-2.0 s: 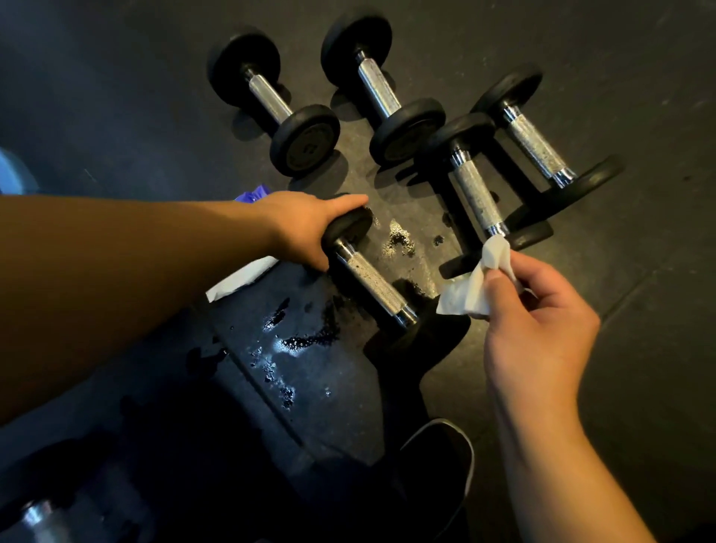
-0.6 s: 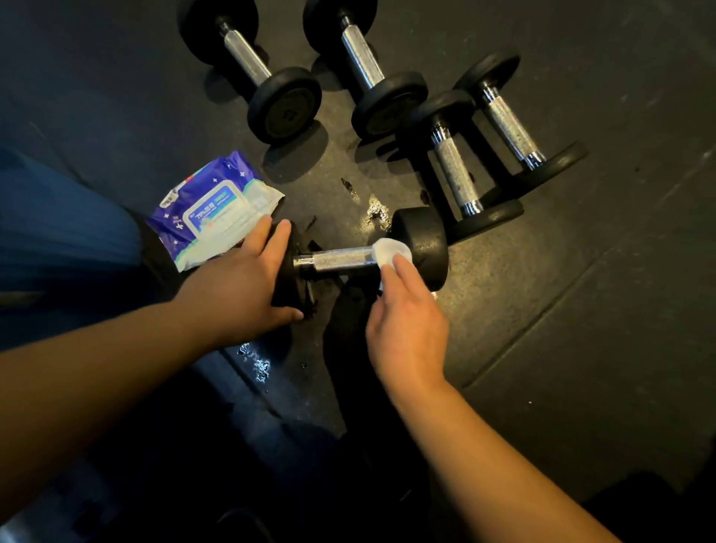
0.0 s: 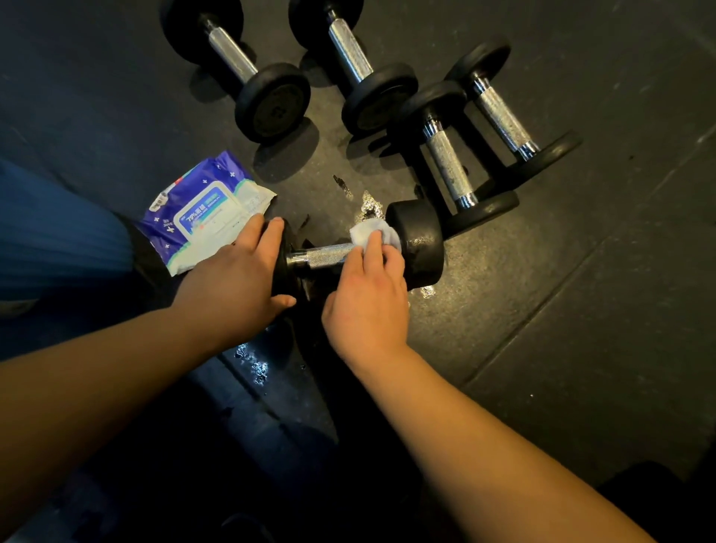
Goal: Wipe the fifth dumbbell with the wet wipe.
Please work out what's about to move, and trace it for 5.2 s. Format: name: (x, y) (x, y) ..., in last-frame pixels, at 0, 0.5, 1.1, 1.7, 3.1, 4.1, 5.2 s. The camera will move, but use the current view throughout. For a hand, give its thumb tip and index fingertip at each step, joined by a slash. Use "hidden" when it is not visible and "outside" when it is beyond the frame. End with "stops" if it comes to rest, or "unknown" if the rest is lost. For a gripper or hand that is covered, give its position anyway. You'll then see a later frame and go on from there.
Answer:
white wet wipe: (374, 233) (374, 230) (382, 235) (371, 219) (375, 203) (352, 193) (294, 225)
thick-headed black dumbbell: (338, 254) (338, 253) (339, 264) (337, 241) (335, 212) stops
left hand: (300, 300)/(282, 212) (299, 294)/(282, 206) (295, 322)/(278, 234) (289, 280)/(279, 197) (280, 219)/(270, 166) (281, 247)/(271, 163) (273, 256)/(272, 179)
right hand: (341, 293)/(360, 251) (333, 297)/(365, 244) (325, 296)/(363, 237) (332, 298)/(365, 231) (312, 238)/(365, 206) (304, 261)/(333, 205) (301, 219)/(306, 219)

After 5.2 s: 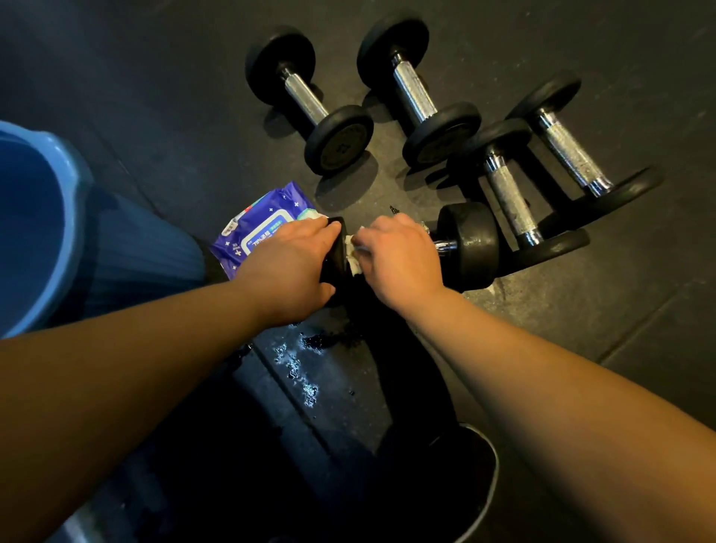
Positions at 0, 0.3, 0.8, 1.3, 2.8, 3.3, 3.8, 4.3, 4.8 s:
white wet wipe: (354, 256) (353, 255) (358, 259) (357, 265) (354, 292) (358, 319) (359, 298) (364, 262) (357, 242)
thick-headed black dumbbell: (397, 250) (399, 253) (396, 239) (397, 242) (401, 295) (401, 333) (403, 308) (404, 267) (398, 242)
left hand: (334, 286)/(337, 214) (335, 302)/(339, 223) (334, 285)/(336, 191) (336, 289)/(336, 198) (328, 371)/(337, 307) (326, 422)/(334, 356) (329, 385)/(332, 306) (326, 318)/(335, 230) (319, 261)/(333, 206)
right hand: (361, 251)/(365, 251) (356, 247)/(355, 245) (363, 274)/(362, 271) (353, 270)/(356, 256) (361, 285)/(355, 281) (366, 315)/(362, 318) (367, 319)/(369, 322) (372, 310)/(365, 278) (366, 295)/(361, 262)

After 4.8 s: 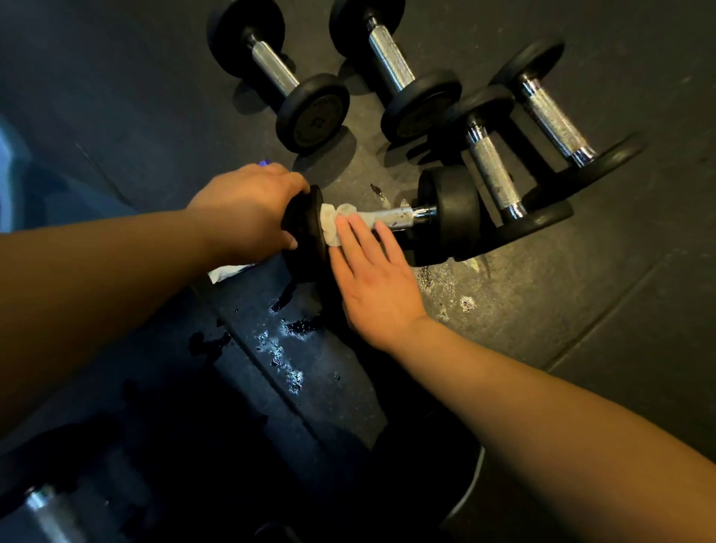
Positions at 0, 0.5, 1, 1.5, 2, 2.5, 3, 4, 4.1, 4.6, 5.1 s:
white wet wipe: (336, 222) (333, 194) (359, 195) (340, 198) (381, 202) (389, 230) (370, 241) (359, 288) (358, 291) (386, 306) (365, 304)
thick-headed black dumbbell: (378, 219) (375, 193) (376, 199) (375, 205) (374, 217) (378, 245) (383, 249) (389, 295) (389, 299) (390, 313) (389, 308)
left hand: (295, 243)/(307, 184) (303, 237)/(304, 156) (304, 257)/(305, 163) (308, 262)/(303, 169) (321, 290)/(305, 192) (318, 336)/(311, 267) (323, 297)/(316, 221) (323, 377)/(315, 304) (324, 376)/(315, 304) (324, 421)/(317, 337) (326, 410)/(315, 328)
right hand: (347, 276)/(341, 243) (337, 254)/(332, 212) (364, 239)/(365, 195) (341, 244)/(342, 227) (380, 246)/(384, 223) (397, 269)/(402, 254) (382, 286)/(375, 253) (361, 333)/(361, 302) (362, 333)/(361, 304) (401, 340)/(406, 328) (385, 331)/(382, 319)

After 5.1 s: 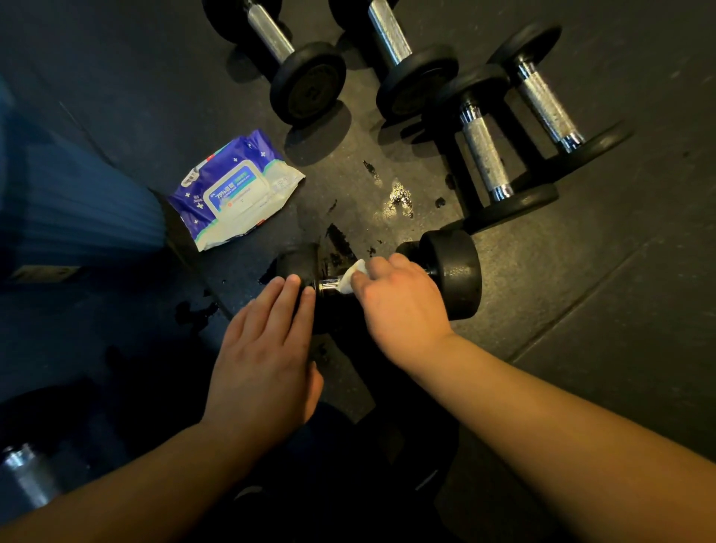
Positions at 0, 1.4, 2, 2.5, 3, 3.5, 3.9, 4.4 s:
white wet wipe: (352, 277) (354, 231) (345, 195) (374, 174) (397, 161) (397, 181) (392, 180) (403, 166)
thick-headed black dumbbell: (375, 281) (373, 239) (367, 191) (363, 176) (364, 178) (365, 180) (366, 182) (364, 188)
left hand: (309, 377)/(302, 297) (314, 290)/(311, 192) (302, 220)/(296, 147) (303, 224)/(298, 124) (305, 225)/(300, 132) (306, 228)/(298, 128) (307, 236)/(299, 136) (308, 244)/(298, 144)
right hand: (371, 304)/(368, 292) (375, 257)/(376, 251) (349, 242)/(342, 216) (352, 232)/(367, 190) (354, 215)/(400, 169) (356, 209)/(394, 184) (361, 196)/(389, 184) (346, 219)/(386, 174)

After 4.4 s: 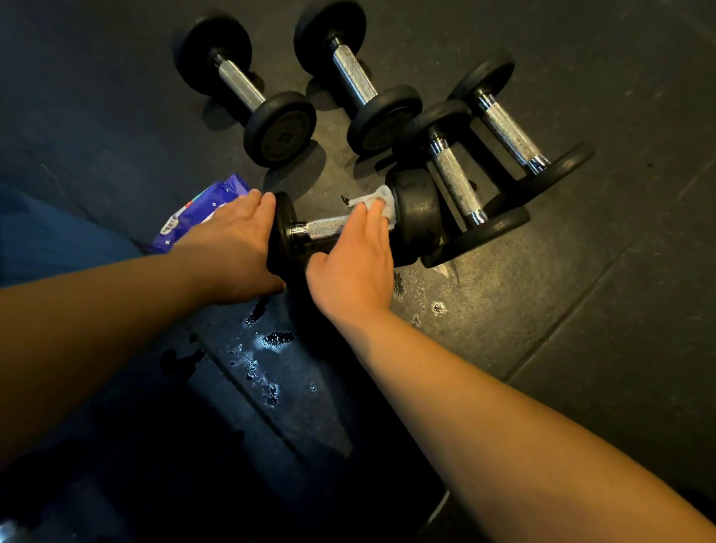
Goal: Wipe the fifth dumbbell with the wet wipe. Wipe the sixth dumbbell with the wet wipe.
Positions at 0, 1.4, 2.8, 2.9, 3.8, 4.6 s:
white wet wipe: (376, 203) (389, 308) (432, 283) (448, 273) (555, 261) (561, 269)
thick-headed black dumbbell: (340, 226) (358, 329) (366, 390) (370, 387) (379, 244) (423, 222)
left hand: (288, 286)/(271, 190) (285, 412)/(281, 330) (397, 383)/(389, 377) (391, 393)/(389, 377) (397, 218)/(385, 235) (440, 184)/(426, 202)
right hand: (324, 258)/(361, 210) (366, 380)/(377, 308) (417, 334)/(425, 262) (429, 322)/(441, 254) (505, 324)/(571, 258) (515, 338)/(562, 268)

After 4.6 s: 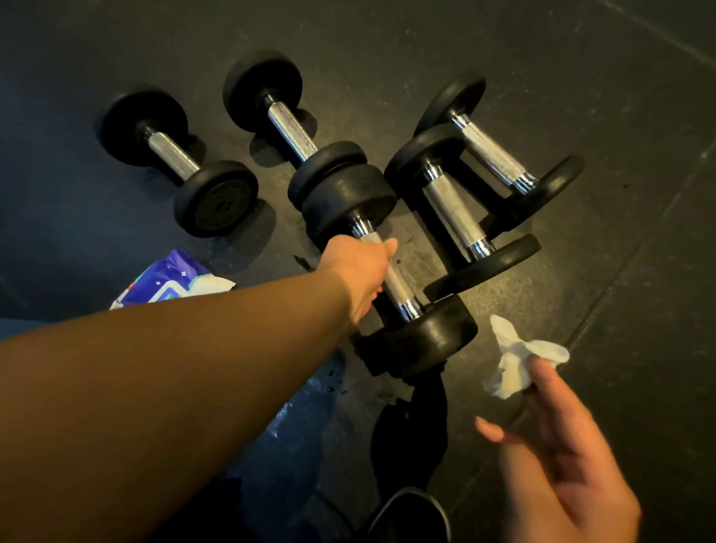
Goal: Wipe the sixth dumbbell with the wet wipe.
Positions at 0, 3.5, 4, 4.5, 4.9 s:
white wet wipe: (519, 357) hidden hidden (440, 265) (444, 275)

